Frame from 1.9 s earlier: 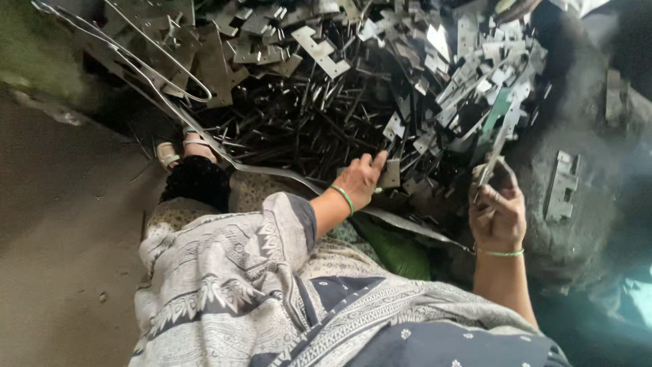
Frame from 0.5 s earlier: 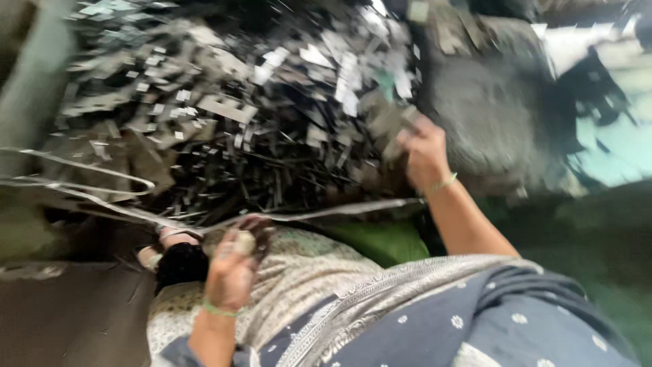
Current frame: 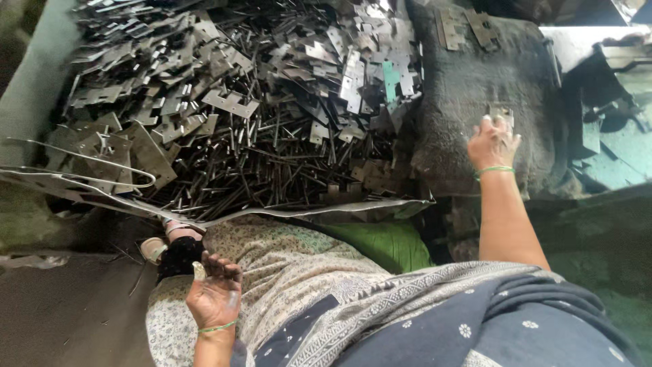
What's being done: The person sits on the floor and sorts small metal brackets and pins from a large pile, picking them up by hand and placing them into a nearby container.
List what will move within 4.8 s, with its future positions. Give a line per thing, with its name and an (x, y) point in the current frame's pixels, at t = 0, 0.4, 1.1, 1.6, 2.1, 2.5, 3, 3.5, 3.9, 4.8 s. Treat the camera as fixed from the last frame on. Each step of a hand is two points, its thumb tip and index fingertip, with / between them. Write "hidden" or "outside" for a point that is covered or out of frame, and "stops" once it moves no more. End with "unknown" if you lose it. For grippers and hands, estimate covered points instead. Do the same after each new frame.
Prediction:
left hand: (199, 274)/(203, 255) (187, 282)/(193, 268) (189, 282)/(194, 267) (191, 284)/(194, 272) (186, 283)/(191, 269) (191, 287)/(193, 269) (191, 284)/(195, 271) (191, 280)/(197, 268) (193, 279)/(197, 268) (196, 280)/(202, 270)
right hand: (476, 130)/(482, 116) (404, 133)/(405, 113) (375, 161)/(382, 130) (366, 138)/(378, 104) (343, 126)/(351, 86) (326, 128)/(326, 92) (335, 163)/(327, 133) (342, 181)/(331, 163) (349, 198)/(329, 190) (358, 188)/(345, 168)

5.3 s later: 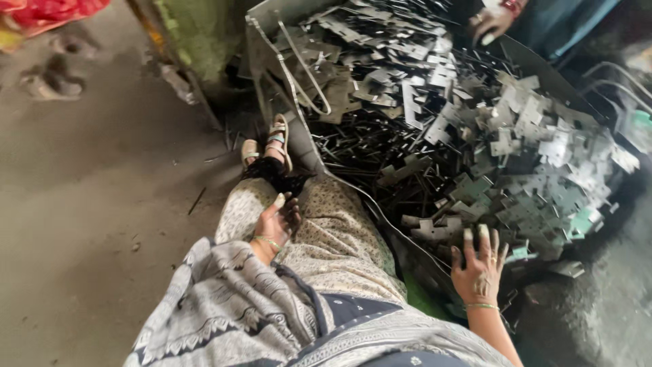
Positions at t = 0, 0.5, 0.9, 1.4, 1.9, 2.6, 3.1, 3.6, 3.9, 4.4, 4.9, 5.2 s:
left hand: (280, 197)/(287, 196) (286, 201)/(294, 199) (295, 197)/(300, 196) (305, 206)/(311, 206) (279, 192)/(288, 190) (265, 200)/(276, 194) (281, 183)/(296, 177) (280, 178)/(293, 174) (265, 171)/(277, 170) (238, 172)/(253, 160) (223, 164)/(238, 160) (242, 171)/(250, 168)
right hand: (454, 248)/(465, 230) (454, 244)/(460, 231) (460, 246)/(464, 235) (449, 243)/(450, 231) (470, 189)/(473, 175) (498, 62)/(511, 38) (493, 196)/(507, 179) unknown

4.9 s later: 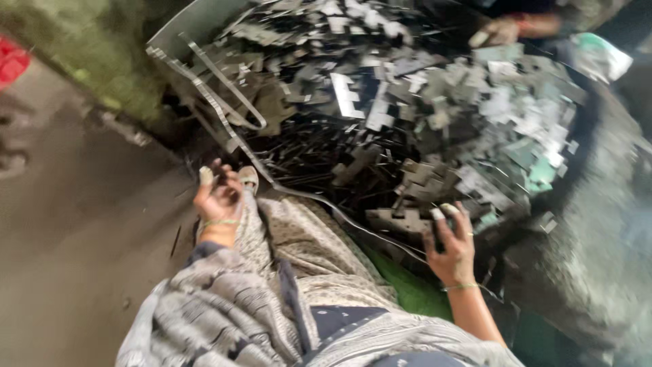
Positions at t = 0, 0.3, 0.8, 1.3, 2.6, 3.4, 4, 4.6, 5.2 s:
U-shaped metal wire tool: (224, 87) (224, 87) (236, 94) (257, 45) (301, 61) (266, 71) (243, 95) (361, 144) (399, 163)
left hand: (204, 169)/(219, 162) (225, 174)/(233, 169) (249, 173)/(254, 176) (256, 170)/(260, 177) (237, 164)/(246, 168) (239, 164)/(240, 158) (245, 163)/(240, 156) (305, 162)/(276, 128) (320, 168)/(306, 133)
right hand: (426, 229)/(434, 210) (383, 173)/(380, 151) (271, 143)/(275, 105) (298, 113)/(292, 87) (371, 96)/(363, 60) (331, 114)/(335, 78) (319, 125)/(300, 90) (428, 204)/(423, 153) (455, 217)/(458, 180)

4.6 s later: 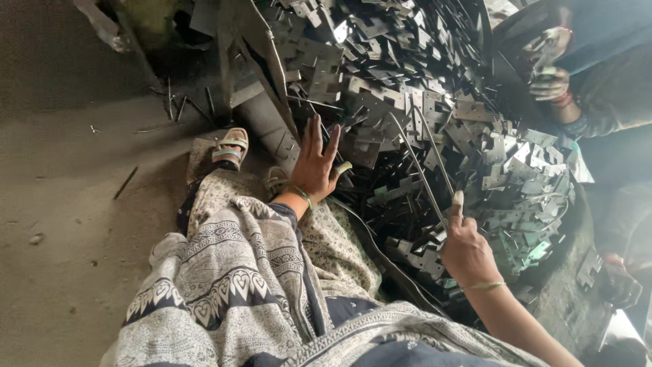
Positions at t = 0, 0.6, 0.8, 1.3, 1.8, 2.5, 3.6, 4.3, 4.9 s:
U-shaped metal wire tool: (426, 168) (440, 194) (469, 136) (253, 63) (263, 47) stops
steel hinge leaf with pin: hidden hidden hidden hidden hidden hidden (395, 134) (428, 139) (423, 132)
left hand: (347, 164)/(339, 124) (356, 175)/(358, 137) (359, 176)/(361, 140) (355, 169)/(356, 134) (344, 147)/(341, 112) (349, 105)/(353, 102) (354, 106)/(350, 97) (381, 133)/(384, 123) (377, 126)/(376, 115)
right hand: (453, 239)/(465, 192) (464, 256)/(476, 223) (453, 215)/(469, 189) (261, 116)/(279, 99) (434, 232)/(435, 206) (421, 242)/(428, 230) (428, 239)/(437, 230) (423, 241)/(429, 231) (420, 245)/(433, 224)

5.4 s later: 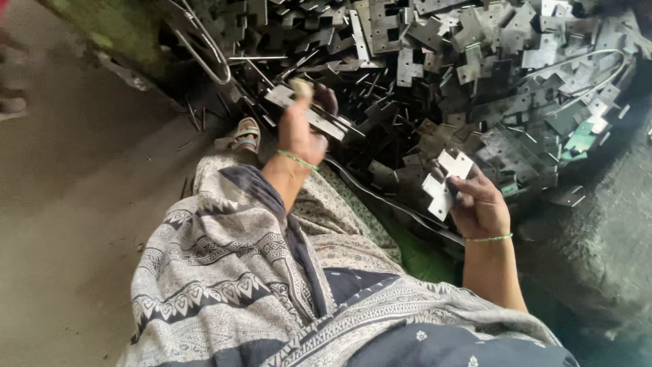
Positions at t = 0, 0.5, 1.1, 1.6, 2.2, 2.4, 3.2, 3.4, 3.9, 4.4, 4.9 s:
steel hinge leaf with pin: (308, 112) (371, 178) outside (651, 227) stops
notched steel hinge leaf: (446, 183) (380, 186) outside outside stops
steel hinge leaf with pin: hidden hidden (318, 91) (345, 77) (308, 59) (364, 93) (377, 117) (320, 84) (392, 161) (458, 142) outside
notched steel hinge leaf: hidden hidden hidden hidden hidden (426, 121) (424, 170) (490, 146) (425, 162) (461, 146) outside
left hand: (312, 90)/(323, 87) (384, 153)/(388, 148) (320, 106)/(305, 98) (327, 58)/(337, 50) (324, 66)/(328, 50) (357, 102)/(356, 94) (379, 121)/(374, 116) (339, 87)/(342, 85) (394, 150)/(410, 147) (338, 149)/(346, 132) (355, 110)/(357, 111)
right hand: (460, 172)/(460, 146) (386, 193)/(381, 160) outside (550, 172)/(562, 154) (384, 120)/(383, 110) (452, 132)/(451, 118) (447, 181)/(444, 154) (480, 155)/(498, 138) (428, 171)/(440, 133) (478, 173)/(478, 146) outside

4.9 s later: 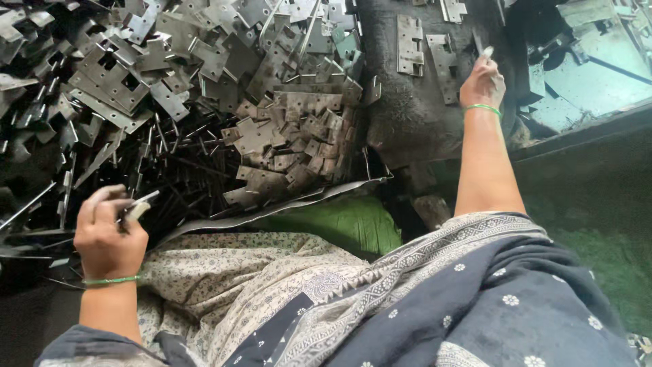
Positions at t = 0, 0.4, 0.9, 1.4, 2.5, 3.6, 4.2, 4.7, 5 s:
steel hinge leaf with pin: (479, 43) (469, 58) (453, 85) stops
notched steel hinge leaf: (481, 46) (477, 60) (471, 81) (471, 81) (471, 81) (471, 81) (471, 81) (471, 81) hidden
steel hinge leaf with pin: hidden hidden (69, 206) (215, 190) (128, 212) (231, 174) (439, 51) (427, 73) (427, 73)
notched steel hinge leaf: hidden hidden hidden (255, 175) (274, 170) (228, 178) (441, 54) (428, 76) (428, 76)
notched steel hinge leaf: hidden hidden hidden hidden hidden hidden (81, 238) (69, 231) (109, 202)
left hand: (129, 205)/(129, 207) (144, 194)/(131, 165) (85, 219)/(57, 200) (195, 192)/(201, 183) (134, 192)/(124, 181) (164, 232)/(130, 207) (69, 253)/(81, 244) (38, 247)/(58, 238) (90, 204)/(95, 196)
right hand: (475, 75)/(487, 51) (425, 79)/(422, 60) (246, 190)/(220, 180) (267, 170)/(256, 162) (277, 144)/(265, 136) (258, 173)/(237, 154) (432, 68)/(439, 33) (353, 102)/(351, 83) (253, 165)/(239, 148)

